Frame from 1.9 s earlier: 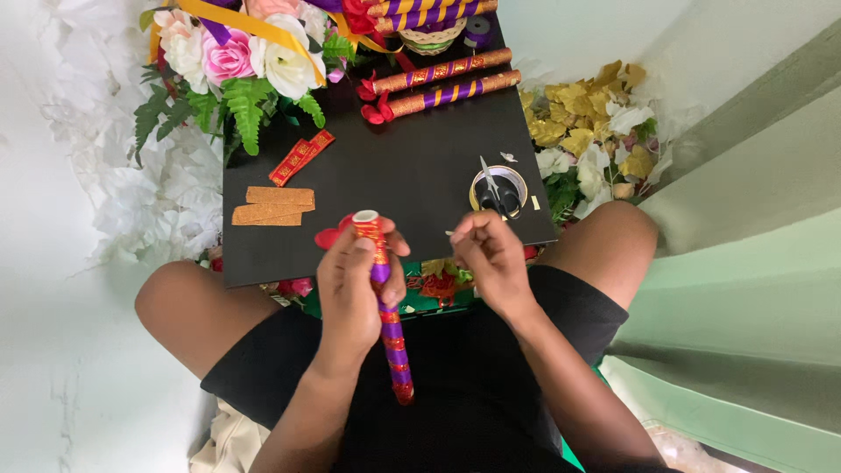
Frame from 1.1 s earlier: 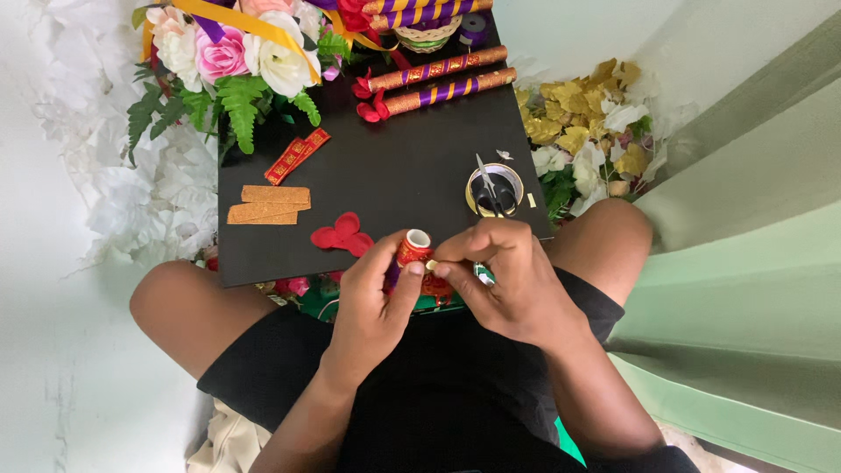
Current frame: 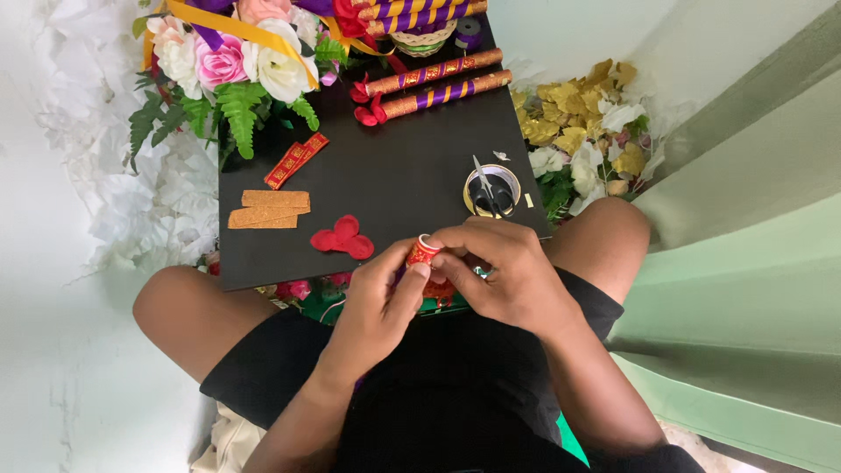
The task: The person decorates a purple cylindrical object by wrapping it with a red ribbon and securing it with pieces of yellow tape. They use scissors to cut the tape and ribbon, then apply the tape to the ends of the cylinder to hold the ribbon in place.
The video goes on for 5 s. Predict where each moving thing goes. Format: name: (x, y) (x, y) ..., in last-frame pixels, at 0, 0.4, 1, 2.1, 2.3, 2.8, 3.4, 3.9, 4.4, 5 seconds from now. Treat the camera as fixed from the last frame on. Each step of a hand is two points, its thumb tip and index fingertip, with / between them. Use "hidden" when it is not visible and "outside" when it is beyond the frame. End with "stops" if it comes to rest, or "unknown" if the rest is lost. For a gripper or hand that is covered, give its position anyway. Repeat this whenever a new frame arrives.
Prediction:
purple tube wrapped in red ribbon: (401, 289) (391, 326) (396, 327) (366, 298) (369, 289) (390, 184) (380, 152) (395, 169) stops
roll of yellow tape: (491, 191) (491, 191) (491, 191) (491, 191) (491, 191) (491, 191) (491, 191) (491, 191) (474, 190) (398, 263)
red fabric petals: (342, 239) (342, 239) (342, 239) hidden hidden (343, 237) (345, 211) (347, 191) stops
small piece of yellow tape: hidden hidden (435, 275) (353, 218) (337, 205) (355, 140) (346, 108) (348, 110) hidden hidden
left hand: (423, 266)/(442, 244) (427, 266)/(455, 261) (433, 275)/(451, 296) (349, 217)/(372, 223) (333, 207)/(356, 210) (317, 216)/(322, 192) (346, 231)/(341, 224) (371, 232)/(370, 213) (422, 260)/(396, 217) (437, 311)/(387, 222)
right hand: (435, 251)/(425, 247) (431, 263)/(436, 260) (435, 270)/(435, 270) (399, 322)/(392, 301) (378, 337)/(386, 307) (422, 229)/(432, 225) (399, 182)/(416, 165) (491, 213)/(492, 184) (483, 227)/(483, 188) (488, 217)/(488, 203)

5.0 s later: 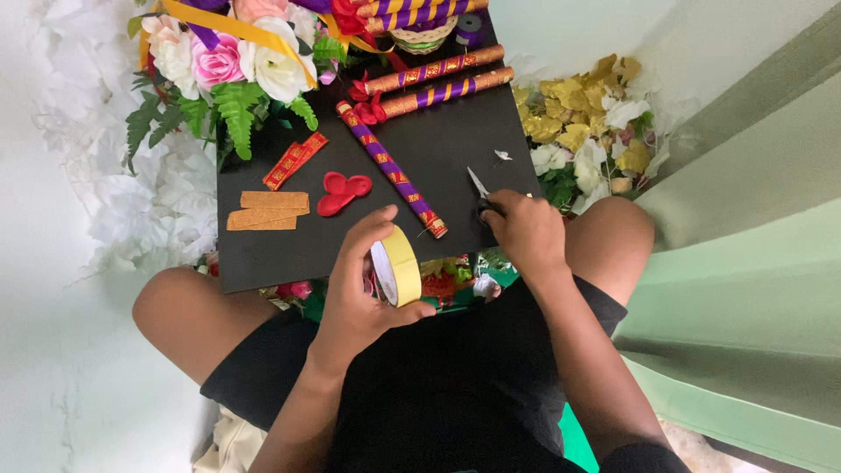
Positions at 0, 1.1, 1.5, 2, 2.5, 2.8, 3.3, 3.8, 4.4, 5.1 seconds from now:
black-handled scissors: (486, 198) (489, 199) (489, 199) (489, 199) (489, 199) (489, 199) (484, 196) (505, 250) (509, 300) (504, 306)
roll of yellow tape: (396, 265) (406, 273) (408, 281) (419, 304) (425, 312) (415, 314) (407, 301) (428, 309) (442, 324) (446, 334)
left hand: (436, 313)/(386, 223) (448, 307)/(423, 235) (445, 309)/(424, 244) (450, 339)/(435, 269) (449, 346)/(431, 280) (426, 327)/(430, 282) (408, 319)/(418, 258) (442, 352)/(443, 264) (455, 381)/(452, 277) (459, 391)/(461, 288)
right hand: (489, 215)/(489, 201) (430, 265)/(439, 270) (439, 269)/(451, 288) (443, 268)/(462, 284) (431, 267)/(455, 271) (420, 260)/(432, 258) (487, 217)/(494, 199) (523, 273)/(493, 246) (513, 344)/(484, 299) (505, 337)/(478, 303)

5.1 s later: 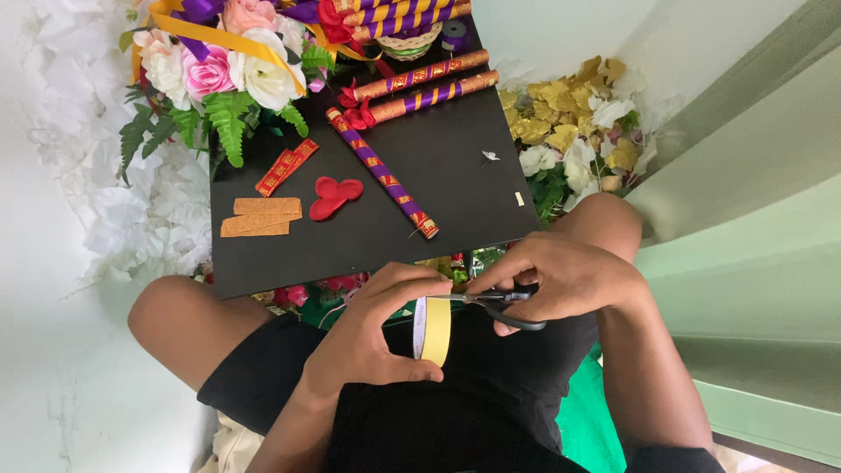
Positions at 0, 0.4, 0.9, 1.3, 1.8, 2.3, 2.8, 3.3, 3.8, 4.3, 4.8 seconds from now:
black-handled scissors: (490, 301) (489, 303) (478, 203) (465, 194) (441, 245) (458, 231) (464, 226) (421, 258) (432, 249) (439, 288) (419, 306)
roll of yellow tape: (432, 328) (424, 322) (408, 299) (408, 299) (400, 271) (454, 226) (485, 197) stops
small rectangle of yellow tape: hidden (437, 273) (402, 235) (400, 238) (381, 223) (365, 249) (385, 262) (398, 271) (401, 266) (383, 255) (394, 264)
left hand: (449, 385)/(448, 285) (445, 378)/(438, 272) (433, 348)/(396, 234) (433, 349)/(393, 238) (439, 294)/(372, 227) (376, 276)/(345, 236) (385, 267)/(374, 237) (400, 278)/(399, 244) (404, 271)/(403, 278) (382, 259)/(386, 272) (394, 267)/(397, 281)
right hand: (493, 331)/(465, 300) (489, 342)/(456, 305) (483, 214)/(480, 201) (468, 208)/(466, 178) (409, 277)/(419, 234) (471, 250)/(456, 216) (436, 240)/(446, 211) (410, 276)/(401, 248) (406, 266)/(408, 238) (413, 306)/(412, 275) (395, 329)/(395, 298)

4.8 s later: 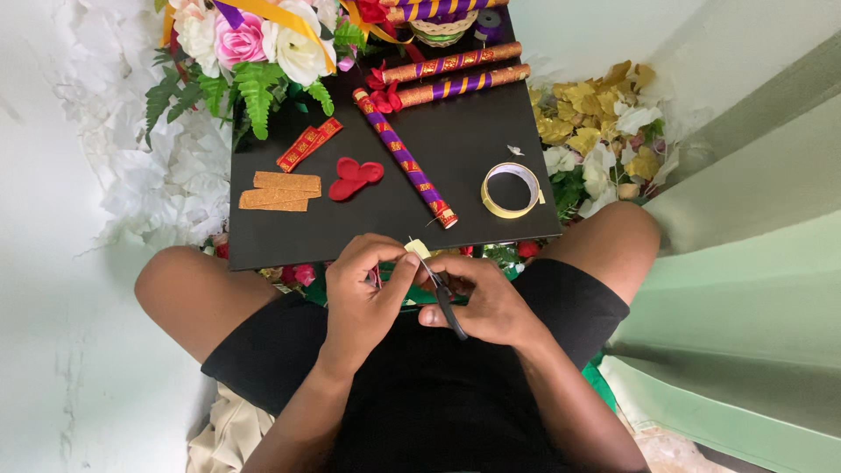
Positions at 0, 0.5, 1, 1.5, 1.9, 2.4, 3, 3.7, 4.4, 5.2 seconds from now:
black-handled scissors: (440, 293) (442, 291) (441, 286) (443, 290) (445, 299) (511, 179) (514, 186) stops
small rectangle of yellow tape: (418, 248) (421, 249) (417, 245) (409, 234) (399, 229) (391, 217) (406, 230) (404, 252) stops
narrow sliver of yellow tape: hidden hidden hidden (415, 268) (409, 255) (413, 241) (422, 251) (464, 233) (465, 242) (479, 251)
left hand: (418, 252)/(419, 266) (419, 253)/(417, 266) (416, 254)/(412, 266) (411, 272)/(412, 244) (400, 257)/(403, 236) (401, 253)/(399, 225) (412, 257)/(413, 241) (408, 257)/(411, 265) (406, 257)/(402, 273) (303, 152)/(296, 146)
right hand: (413, 315)/(414, 284) (411, 313)/(409, 280) (412, 314)/(417, 267) (452, 308)/(444, 282) (446, 322)/(445, 293) (509, 196)/(517, 180) (433, 252)/(426, 246) (474, 235)/(475, 230) (473, 241)/(473, 238) (487, 253)/(487, 253)

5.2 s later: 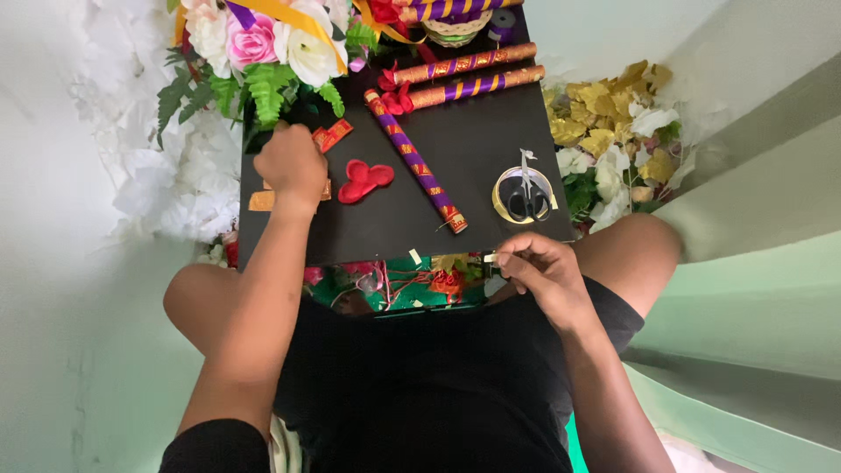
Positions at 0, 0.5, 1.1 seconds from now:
red ribbon strip with gold print: (319, 137) (317, 141) (439, 279)
narrow sliver of yellow tape: (490, 258) (492, 257) (455, 267)
left hand: (313, 152)/(306, 146) (315, 143)/(313, 139) (436, 278)/(448, 260)
right hand: (499, 259)/(498, 260) (500, 259)/(500, 260) (466, 260)/(465, 268)

